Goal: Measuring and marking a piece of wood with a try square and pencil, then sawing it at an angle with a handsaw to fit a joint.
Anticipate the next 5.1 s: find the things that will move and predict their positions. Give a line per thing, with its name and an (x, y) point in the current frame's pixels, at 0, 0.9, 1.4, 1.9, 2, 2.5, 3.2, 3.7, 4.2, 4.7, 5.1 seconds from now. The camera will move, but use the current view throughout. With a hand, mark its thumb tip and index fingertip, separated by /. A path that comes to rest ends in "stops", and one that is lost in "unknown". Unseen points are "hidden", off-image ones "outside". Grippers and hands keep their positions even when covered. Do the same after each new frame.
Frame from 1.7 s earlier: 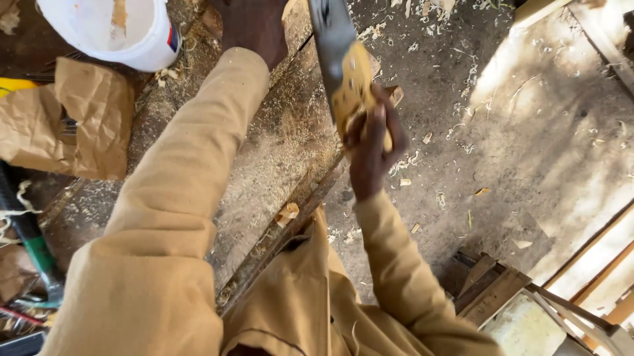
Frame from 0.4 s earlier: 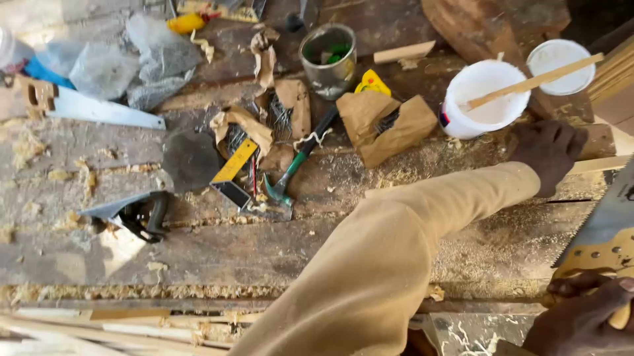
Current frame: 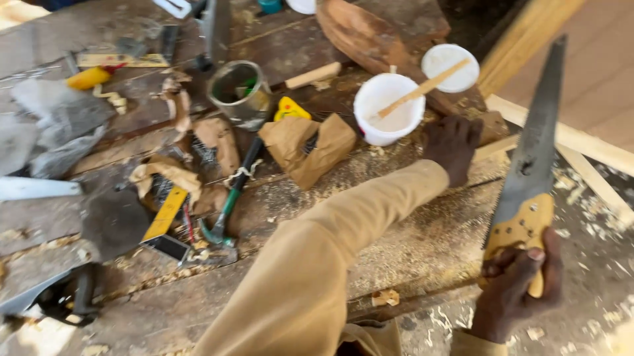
handsaw with yellow wooden handle: (528, 178) (533, 209) (531, 232) (513, 251) (534, 196) (516, 243) (551, 160) (486, 262) (500, 248) (529, 150) (529, 158)
long pale wood strip: (493, 148) (493, 151) (499, 150) (497, 151) (497, 150) (495, 152) (504, 140) (499, 148) (495, 156) stops
left hand: (457, 171)/(477, 120) (472, 165)/(481, 122) (469, 166)/(483, 125) (467, 165)/(481, 122) (468, 164)/(485, 122) (459, 162)/(484, 124) (470, 166)/(488, 123) (469, 141)/(464, 129) (456, 170)/(486, 128) (457, 175)/(483, 128) (462, 178)/(483, 125)
right hand: (540, 249)/(538, 229) (538, 276)/(538, 253) (533, 310)/(531, 286) (514, 332)/(523, 307) (538, 254)/(543, 233) (519, 317)/(519, 296) (547, 209)/(552, 188) (471, 335)/(492, 319) (492, 333)/(496, 310) (533, 210)/(536, 190) (529, 218)/(534, 197)

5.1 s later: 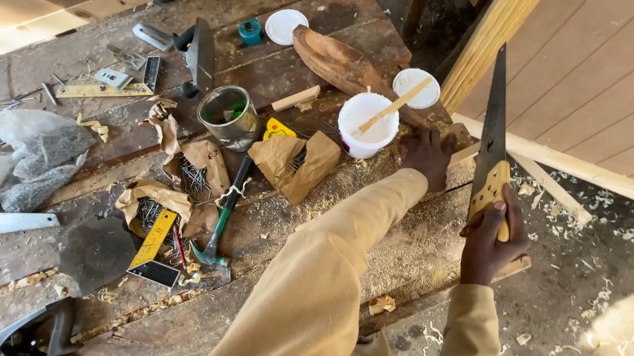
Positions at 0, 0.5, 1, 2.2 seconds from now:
handsaw with yellow wooden handle: (492, 153) (491, 151) (506, 246) (475, 247)
left hand: (439, 180)/(451, 132) (438, 181)/(451, 134) (469, 189)/(483, 154) (438, 172)/(450, 137)
right hand: (500, 205)/(501, 186) (491, 209)/(495, 189) (479, 322)/(489, 303) (467, 323)/(473, 301)

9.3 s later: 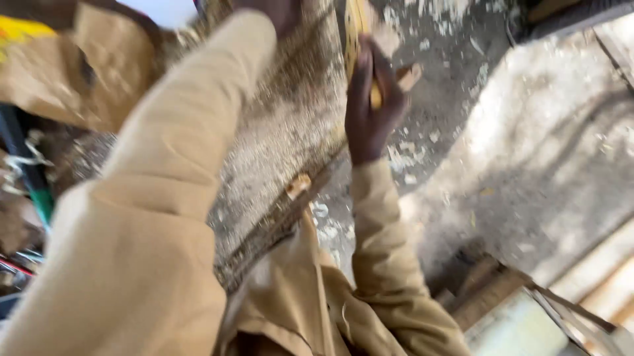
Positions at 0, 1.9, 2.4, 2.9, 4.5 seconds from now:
handsaw with yellow wooden handle: (355, 30) (360, 127) (358, 123) (360, 63) (382, 9)
left hand: (303, 14)/(297, 12) (306, 13)/(296, 14) (318, 11)/(313, 9) (309, 13)/outside outside
right hand: (366, 63)/(362, 50) (394, 215)/(387, 201) (390, 210)/(390, 191) (385, 143)/(383, 130) (393, 59)/(386, 39)

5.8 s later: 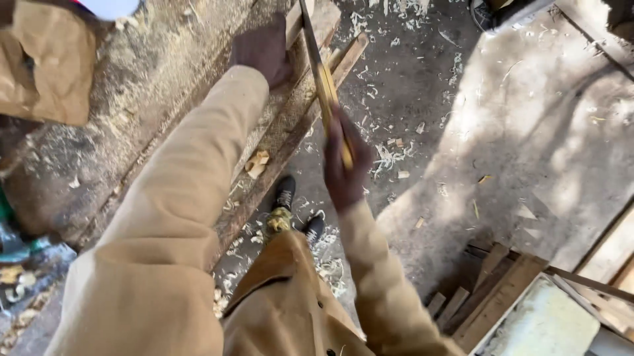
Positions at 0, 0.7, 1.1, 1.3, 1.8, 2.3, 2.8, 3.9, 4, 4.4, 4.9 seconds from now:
handsaw with yellow wooden handle: (318, 64) (339, 115) (374, 100) (336, 96) (74, 90) (25, 82) (25, 82) hidden hidden hidden hidden
long pale wood strip: (294, 25) (302, 21) (316, 83) (263, 206) (141, 336) outside (200, 245) outside outside outside outside
left hand: (292, 59)/(282, 4) (296, 46)/(285, 13) (307, 109)/(305, 74) (266, 227)/(254, 183) (139, 336)/(151, 303) outside/(81, 355) (253, 222)/(253, 198) outside outside outside outside
right hand: (336, 128)/(336, 108) (357, 197)/(357, 180) (387, 198)/(388, 171) (348, 212)/(354, 184) (78, 212)/(48, 205) (23, 267)/(32, 255) (219, 193)/(217, 204) outside outside outside outside

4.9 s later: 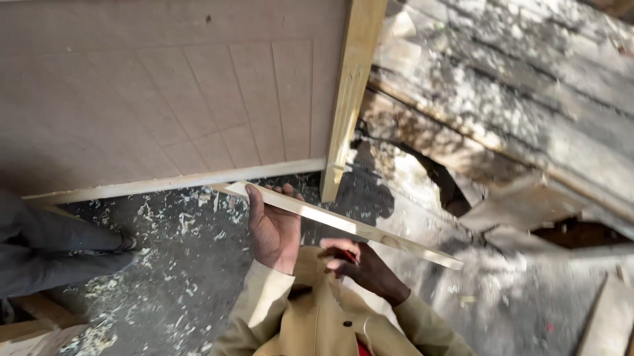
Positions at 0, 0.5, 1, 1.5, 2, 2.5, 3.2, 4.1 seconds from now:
long pale wood strip: (342, 224) (445, 56) outside outside outside outside outside outside
red pencil: (352, 257) (454, 53) outside outside outside outside hidden outside
left hand: (248, 190)/(266, 191) (347, 54)/(344, 49) outside outside outside outside outside outside
right hand: (329, 269)/(319, 256) (474, 73)/(464, 84) outside outside outside outside outside outside

